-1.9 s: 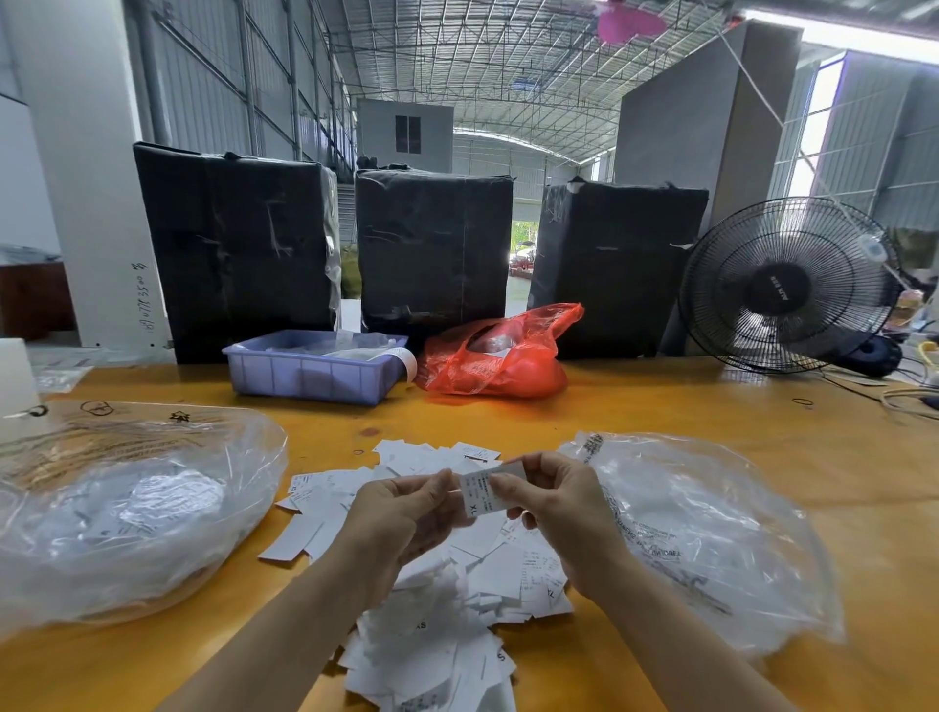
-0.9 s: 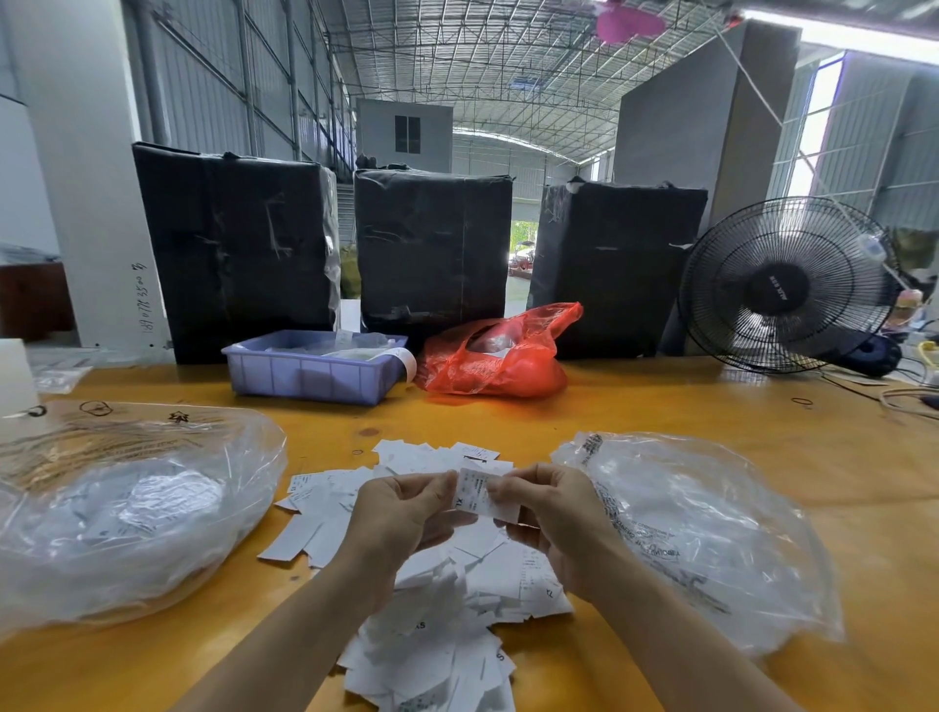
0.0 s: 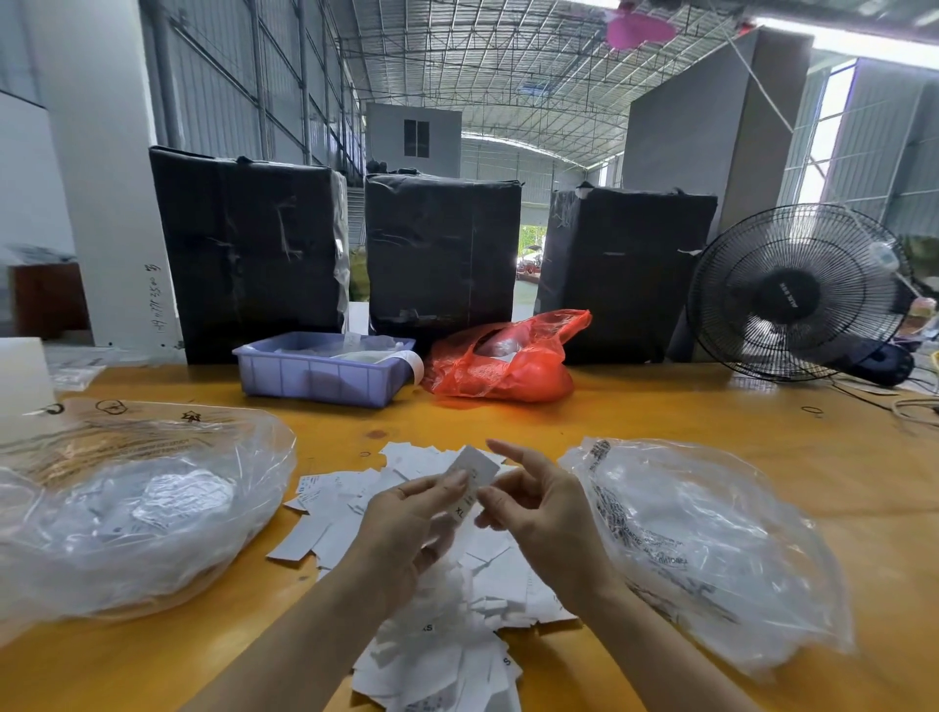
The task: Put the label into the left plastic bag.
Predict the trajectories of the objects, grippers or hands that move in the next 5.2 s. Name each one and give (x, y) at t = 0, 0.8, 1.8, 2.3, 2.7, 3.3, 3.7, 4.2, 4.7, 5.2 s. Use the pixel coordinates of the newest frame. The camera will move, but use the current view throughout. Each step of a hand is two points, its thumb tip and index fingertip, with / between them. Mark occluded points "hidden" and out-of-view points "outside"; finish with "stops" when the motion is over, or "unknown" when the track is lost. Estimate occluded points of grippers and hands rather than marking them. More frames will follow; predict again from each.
white printed label: (468, 479) (458, 535) hidden hidden hidden hidden hidden hidden hidden hidden
left hand: (470, 475)/(471, 477) (467, 484)/(469, 492) (91, 484)/(99, 486) (356, 437)/(356, 428) (465, 435)/(488, 474) (472, 493)/(480, 501) (453, 483)/(455, 490) (427, 488)/(429, 491) (400, 466)/(402, 469) (410, 476)/(416, 482)
right hand: (475, 489)/(479, 440) (468, 507)/(461, 485) (656, 498)/(673, 501) (678, 497)/(687, 519) (554, 423)/(532, 438) (496, 452)/(474, 474) (459, 511)/(466, 523) (473, 540)/(483, 548) (398, 564)/(415, 543) (464, 544)/(502, 549)

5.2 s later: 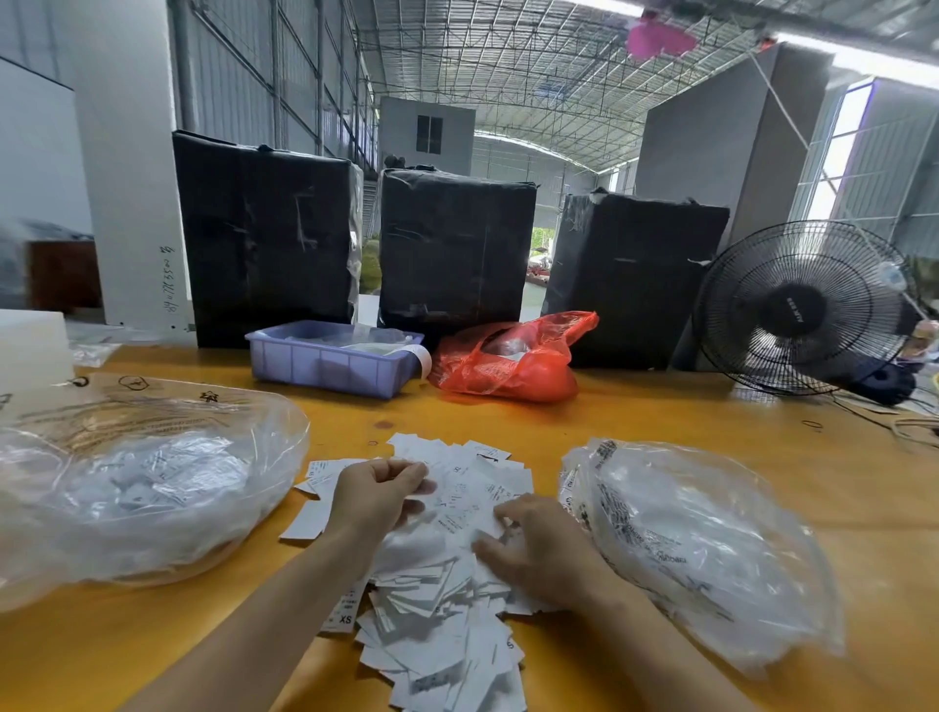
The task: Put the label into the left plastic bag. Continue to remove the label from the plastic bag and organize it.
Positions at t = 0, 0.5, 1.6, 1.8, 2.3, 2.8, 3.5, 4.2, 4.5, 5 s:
white printed label: hidden (514, 483) (512, 481) (509, 493) (489, 510) (506, 491) (508, 496) stops
left hand: (421, 465)/(427, 471) (451, 486)/(447, 476) (480, 529)/(473, 496) (460, 473)/(456, 471) (450, 442)/(451, 452) (463, 500)/(465, 502) (469, 511)/(478, 504) (474, 495)/(477, 503) stops
right hand: (470, 533)/(507, 541) (514, 480)/(507, 481) (494, 476)/(494, 490) (487, 481)/(494, 500) (469, 492)/(473, 519) (506, 469)/(499, 484) (514, 475)/(506, 487) (508, 478)/(503, 495) stops

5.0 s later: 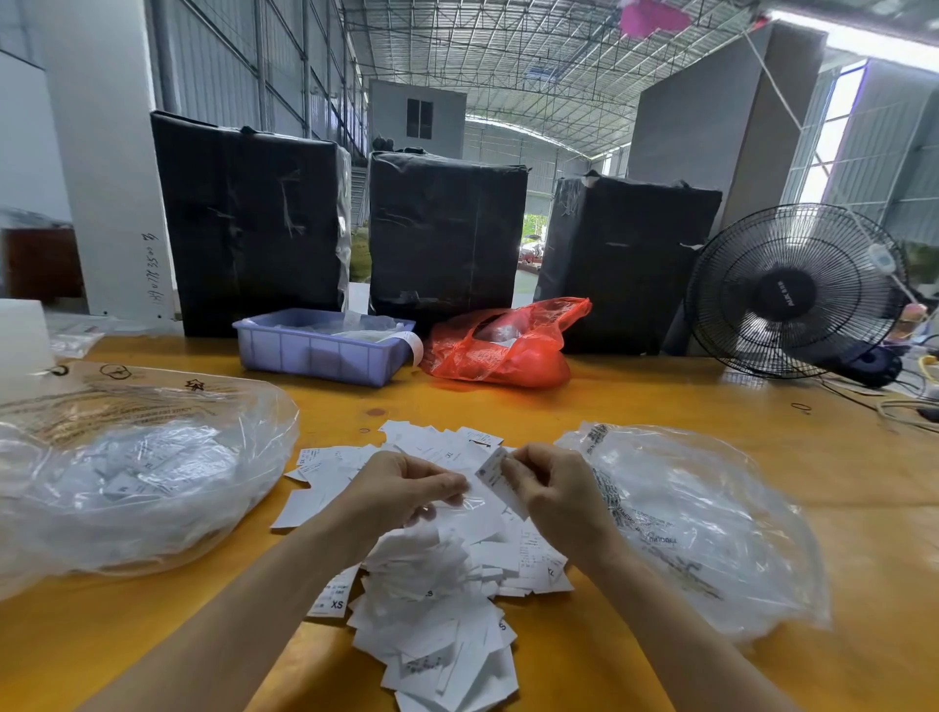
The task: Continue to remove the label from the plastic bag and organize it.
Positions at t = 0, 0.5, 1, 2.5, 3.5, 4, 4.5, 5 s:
white printed label: (502, 482) (499, 483) (493, 495) (455, 485) hidden hidden hidden hidden
left hand: (463, 479)/(469, 489) (467, 483)/(471, 491) (466, 482)/(470, 493) (471, 441)/(480, 458) (150, 412)/(153, 417) (261, 370)/(233, 333) (509, 423)/(507, 442) (482, 479)/(472, 468)
right hand: (501, 460)/(499, 485) (500, 459)/(496, 480) (489, 474)/(488, 495) (466, 469)/(466, 466) (622, 498)/(669, 518) (673, 471)/(683, 489) (597, 421)/(590, 425) (495, 428)/(480, 443)

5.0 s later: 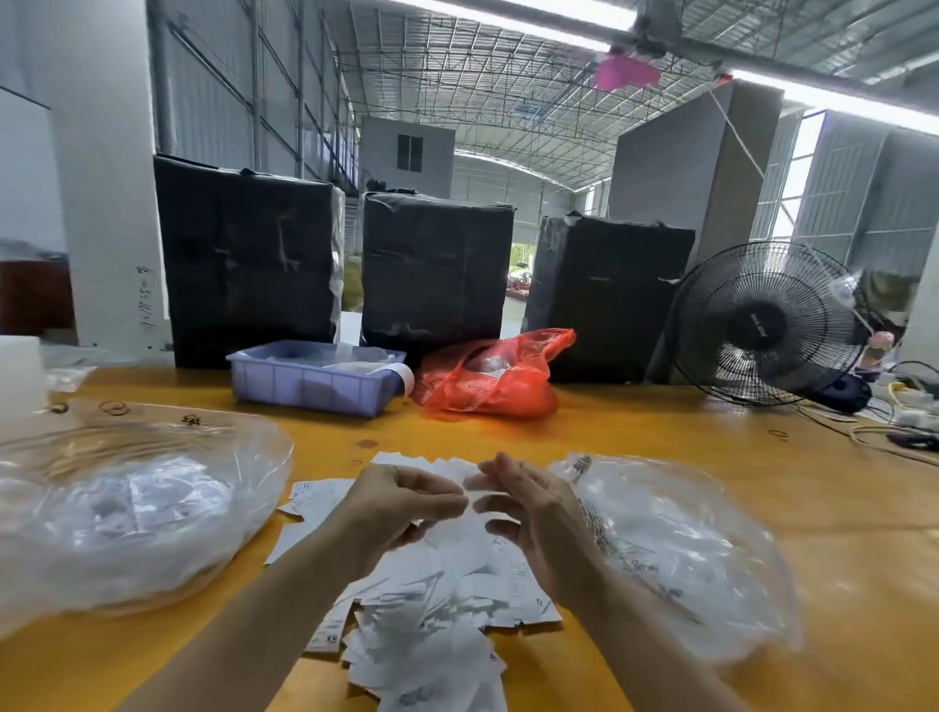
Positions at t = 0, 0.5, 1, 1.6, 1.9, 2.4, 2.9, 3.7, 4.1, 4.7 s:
white printed label: hidden hidden hidden (500, 483) (493, 482) (500, 485) (501, 480) (489, 496) (477, 528) (442, 510)
left hand: (472, 511)/(463, 501) (485, 528)/(477, 525) (448, 497)/(441, 500) (439, 489)/(433, 491) (459, 496)/(452, 498) (464, 506)/(457, 508) (463, 506)/(458, 511) (463, 513)/(460, 508) (461, 492)/(457, 504) (451, 473)/(448, 486)
right hand: (485, 461)/(470, 475) (478, 480)/(484, 497) (491, 507)/(486, 516) (501, 492)/(494, 495) (479, 500)/(480, 484) (483, 489)/(486, 484) (484, 486)/(487, 479) (475, 501)/(475, 498) (461, 542)/(463, 528) (451, 507)/(464, 461)

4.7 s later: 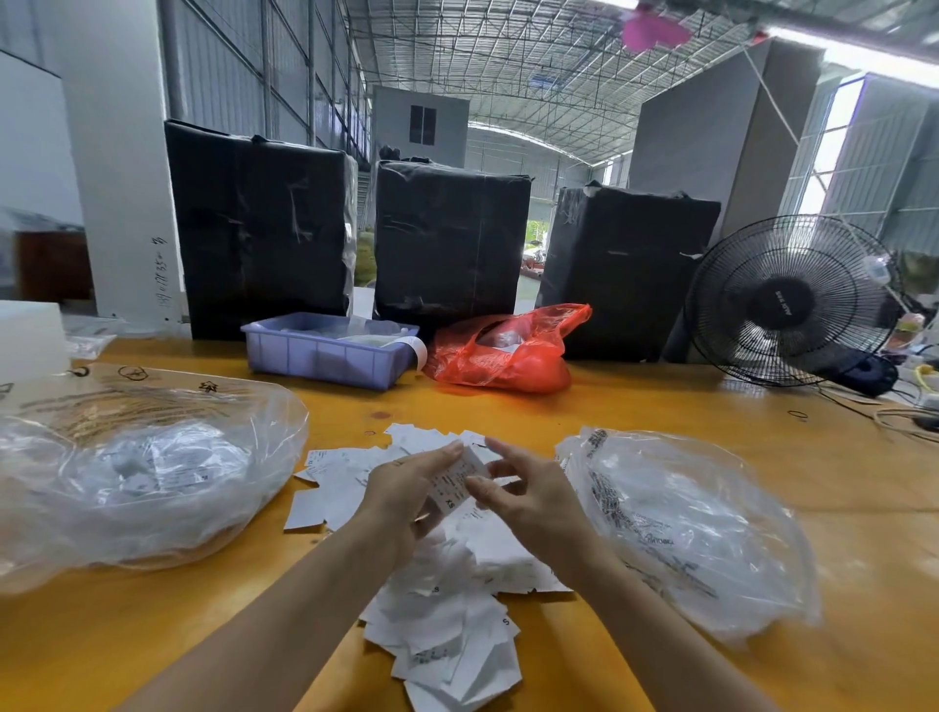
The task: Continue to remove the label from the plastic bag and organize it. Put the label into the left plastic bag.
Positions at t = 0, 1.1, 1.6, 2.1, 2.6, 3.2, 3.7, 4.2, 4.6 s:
white printed label: (456, 479) (392, 437) hidden hidden hidden hidden hidden hidden hidden
left hand: (466, 443)/(462, 455) (384, 429)/(380, 437) unknown
right hand: (465, 476)/(479, 432) (607, 415)/(599, 408) (646, 503)/(670, 528) (672, 492)/(662, 471) (626, 456)/(638, 455) (634, 470)/(659, 488) (633, 476)/(652, 469) (478, 477)/(490, 469) (483, 541)/(483, 500)

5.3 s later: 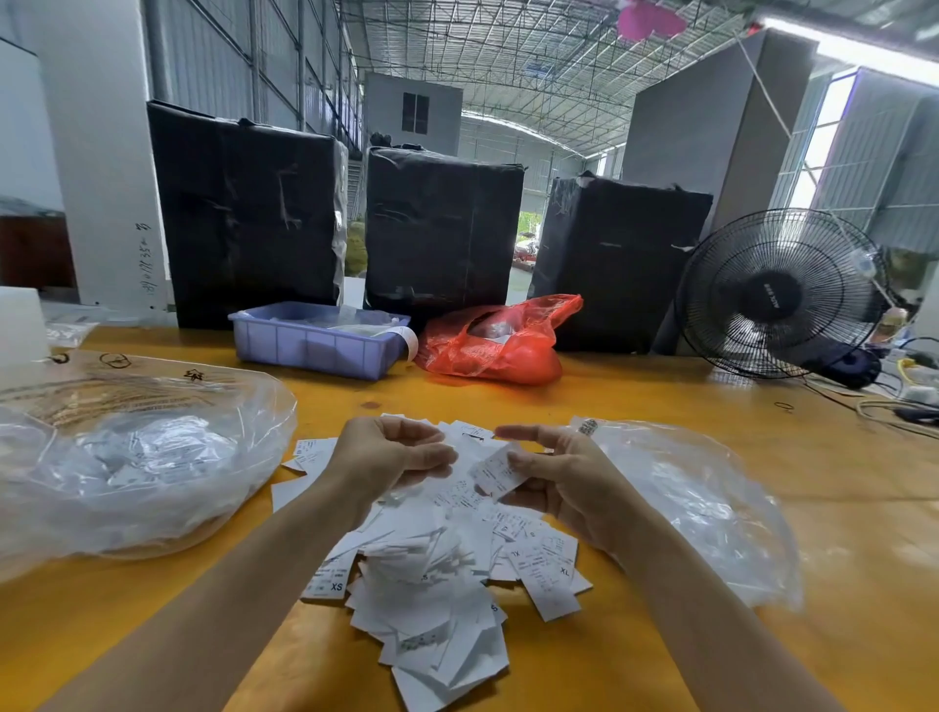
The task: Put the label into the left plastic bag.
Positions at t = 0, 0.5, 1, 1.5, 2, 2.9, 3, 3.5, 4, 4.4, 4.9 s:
white printed label: (500, 470) (499, 449) (502, 475) (460, 510) (458, 516) (522, 450) (530, 435) (512, 445) (517, 444) (500, 454) (517, 441)
left hand: (451, 454)/(440, 441) (482, 476)/(466, 456) (462, 457)/(458, 450) (465, 432)/(456, 425) (452, 428)/(456, 431) (461, 455)/(455, 436) (469, 465)/(465, 445) (484, 477)/(479, 453) (480, 464)/(473, 444) (474, 463)/(468, 445) (488, 473)/(478, 453)
right hand: (502, 458)/(490, 438) (494, 425)/(492, 432) (495, 440)/(497, 469) (450, 473)/(454, 497) (448, 481)/(453, 505) (506, 439)/(516, 421) (516, 426)/(538, 397) (496, 433)/(513, 415) (501, 431)/(517, 415) (484, 445)/(499, 426) (502, 427)/(519, 412)

